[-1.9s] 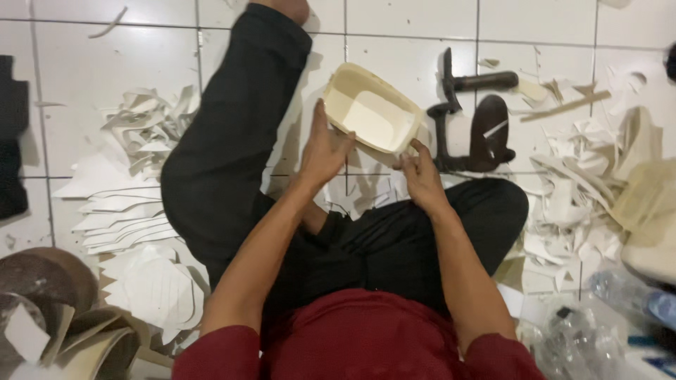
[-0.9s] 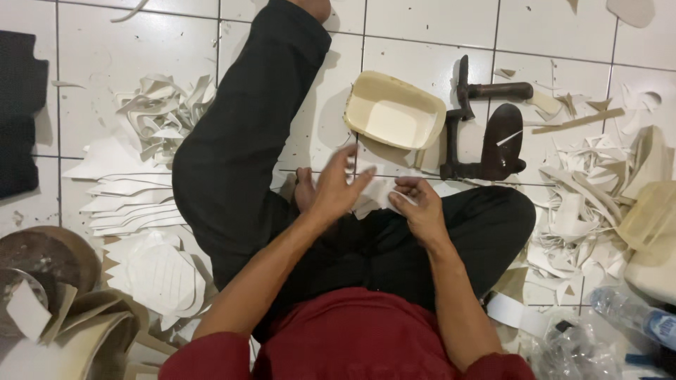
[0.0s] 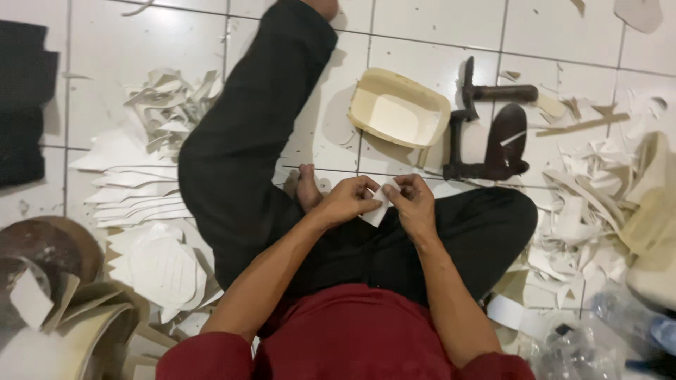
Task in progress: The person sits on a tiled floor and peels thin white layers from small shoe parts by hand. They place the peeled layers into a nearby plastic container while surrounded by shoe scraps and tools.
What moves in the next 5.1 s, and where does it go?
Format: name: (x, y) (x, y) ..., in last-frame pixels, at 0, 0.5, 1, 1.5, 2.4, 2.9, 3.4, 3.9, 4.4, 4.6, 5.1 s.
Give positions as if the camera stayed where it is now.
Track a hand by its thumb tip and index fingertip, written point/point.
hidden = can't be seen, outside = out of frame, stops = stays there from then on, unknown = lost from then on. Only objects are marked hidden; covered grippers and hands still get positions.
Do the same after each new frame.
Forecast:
small white rolled applicator strip: (378, 205) (376, 203) (375, 209) (374, 209) (374, 208) (377, 202) (379, 198) (378, 191) (381, 190) (388, 187) (398, 178)
left hand: (379, 204)/(378, 191) (380, 186)/(379, 178) (380, 186)/(378, 188) (374, 187)/(378, 183) (378, 191)/(377, 186) (376, 190)/(377, 186) (380, 194)/(379, 186) (374, 192)/(376, 179) (367, 188)/(370, 173) (324, 138)/(325, 129) (346, 176)/(345, 175)
right hand: (386, 188)/(395, 180) (388, 188)/(393, 180) (382, 193)/(383, 186) (383, 192)/(383, 183) (380, 195)/(384, 187) (380, 195)/(384, 184) (382, 190)/(380, 183) (379, 192)/(380, 182) (382, 191)/(381, 184) (387, 186)/(386, 180) (397, 179)/(400, 173)

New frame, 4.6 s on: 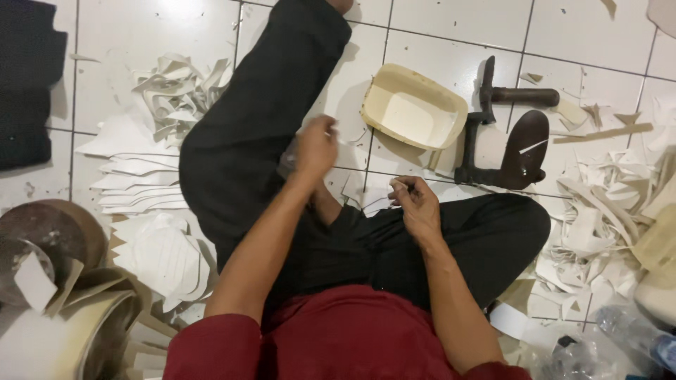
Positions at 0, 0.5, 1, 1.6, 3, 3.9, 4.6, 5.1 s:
small white rolled applicator strip: (397, 185) (408, 177) (427, 122) hidden (413, 137) (405, 154) (416, 137) (394, 164)
small white shoe piece: hidden hidden hidden (358, 162) (411, 131) (410, 131) (413, 142) (405, 138)
left hand: (333, 131)/(335, 122) (354, 172)/(353, 170) (349, 180)/(351, 179) (358, 168)/(352, 163) (393, 138)/(402, 123) (392, 141)/(402, 125) (395, 152)/(404, 133) (388, 148)/(396, 131)
right hand: (396, 184)/(396, 178) (407, 177)/(410, 172) (427, 121)/(430, 116) (422, 117)/(423, 118) (414, 137)/(416, 128) (402, 155)/(405, 146) (423, 139)/(425, 134) (392, 167)/(394, 160)

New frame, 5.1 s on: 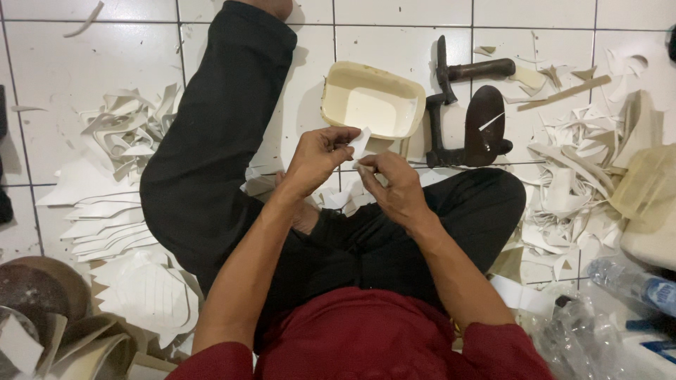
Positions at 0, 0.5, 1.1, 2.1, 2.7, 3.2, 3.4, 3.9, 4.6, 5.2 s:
small white rolled applicator strip: (360, 166) (368, 138) (400, 133) hidden (401, 121) (360, 168) (367, 152) (354, 174) (363, 152) (381, 152)
small white shoe piece: (359, 142) (360, 150) (307, 136) (318, 129) stops
small white shoe piece: hidden hidden hidden hidden (348, 168) (352, 153) (356, 156) (352, 154) (350, 166) (296, 131)
left hand: (352, 150)/(358, 132) (353, 154)/(361, 134) (297, 138)/(299, 126) (340, 195)/(340, 189) (351, 169)/(352, 152) (348, 162)/(349, 141) (350, 163)/(353, 143) (346, 161)/(352, 142) (346, 170)/(348, 150) (293, 130)/(293, 119)
right hand: (359, 169)/(359, 162) (369, 141)/(372, 136) (401, 134)/(405, 128) (389, 121)/(388, 120) (402, 121)/(407, 117) (358, 170)/(363, 159) (364, 153)/(370, 147) (356, 176)/(358, 168) (365, 153)/(370, 148) (381, 154)/(386, 148)

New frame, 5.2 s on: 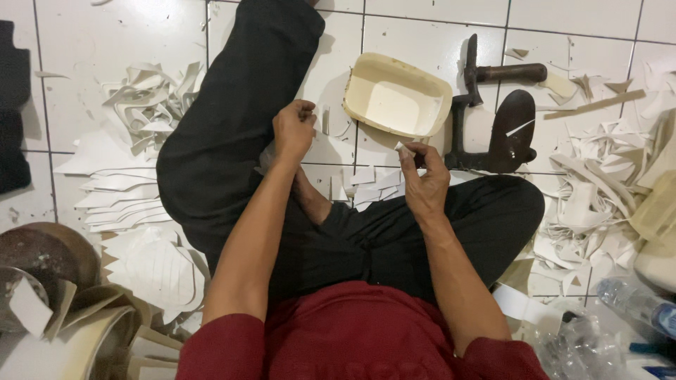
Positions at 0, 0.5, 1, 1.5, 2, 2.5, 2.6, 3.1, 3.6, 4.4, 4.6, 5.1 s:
small white rolled applicator strip: (401, 148) (405, 141) (406, 116) (408, 108) (423, 120) (391, 153) (387, 157) (385, 146) (382, 165) (393, 147) (398, 150) (405, 148)
small white shoe piece: hidden hidden (368, 168) (366, 164) (367, 149) (370, 144) (372, 143) (378, 151) (376, 151) (343, 143) (304, 111) (312, 113)
left hand: (312, 117)/(314, 107) (344, 162)/(345, 152) (368, 178)/(363, 170) (373, 162)/(360, 161) (363, 155)/(356, 147) (366, 148)/(368, 133) (364, 150)/(368, 130) (370, 160)/(377, 139) (368, 159)/(375, 136) (340, 149)/(342, 129) (300, 114)/(302, 100) (306, 116)/(305, 102)
right hand: (402, 150)/(407, 145) (408, 143)/(412, 140) (406, 114)/(409, 111) (407, 109)/(410, 105) (423, 122)/(427, 116) (391, 154)/(396, 146) (387, 158)/(391, 149) (387, 151)/(391, 144) (385, 164)/(386, 158) (394, 150)/(399, 143) (400, 151)/(404, 146) (406, 149)/(410, 146)

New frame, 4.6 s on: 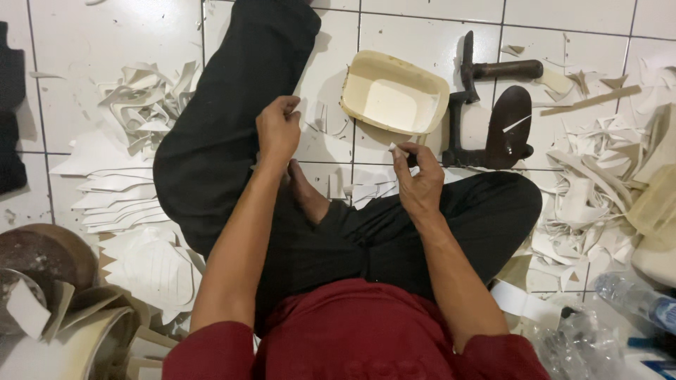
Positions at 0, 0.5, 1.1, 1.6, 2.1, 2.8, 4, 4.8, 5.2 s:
small white rolled applicator strip: (395, 149) (402, 147) (408, 128) (412, 113) (415, 129) (402, 138) (381, 158) (376, 167) (383, 152)
small white shoe piece: hidden hidden hidden (347, 165) (352, 148) (360, 140) (371, 151) (373, 151) (372, 164)
left hand: (296, 114)/(298, 100) (302, 116)/(301, 102) (336, 181)/(336, 174) (349, 169)/(339, 163) (350, 156)/(340, 128) (356, 149)/(358, 128) (363, 160)/(372, 138) (361, 160)/(372, 137) (361, 168)/(372, 145)
right hand: (398, 150)/(401, 145) (403, 148)/(407, 145) (404, 106)/(410, 110) (411, 115)/(415, 110) (416, 129)/(418, 126) (408, 144)/(406, 134) (380, 159)/(382, 152) (374, 168)/(376, 161) (386, 153)/(388, 147)

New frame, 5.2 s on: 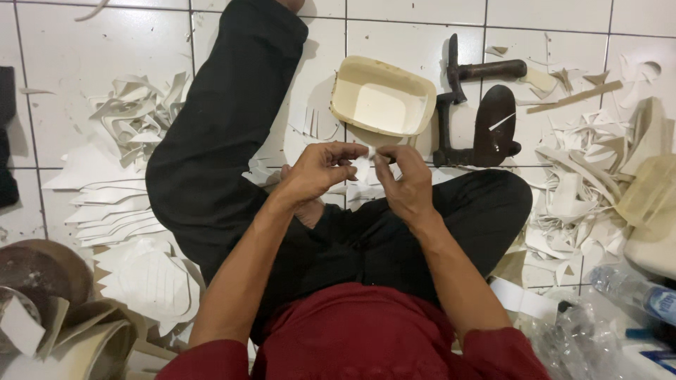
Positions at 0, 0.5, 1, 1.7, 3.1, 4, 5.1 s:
small white rolled applicator strip: (373, 155) (381, 152) (391, 152) (397, 150) (368, 166) (366, 180) (386, 161)
small white shoe piece: (361, 167) (328, 153) (294, 118) stops
small white shoe piece: hidden hidden hidden (365, 179) (363, 161) (366, 160) (330, 157)
left hand: (353, 171)/(362, 149) (323, 162)/(326, 138) (285, 117)/(285, 108) (357, 194)/(358, 179) (355, 168)/(360, 153) (355, 165)/(362, 146) (326, 161)/(329, 140)
right hand: (376, 156)/(378, 150) (382, 153)/(386, 150) (393, 155)/(397, 151) (398, 154)/(401, 149) (370, 171)/(373, 165) (367, 183)/(367, 177) (388, 163)/(390, 159)

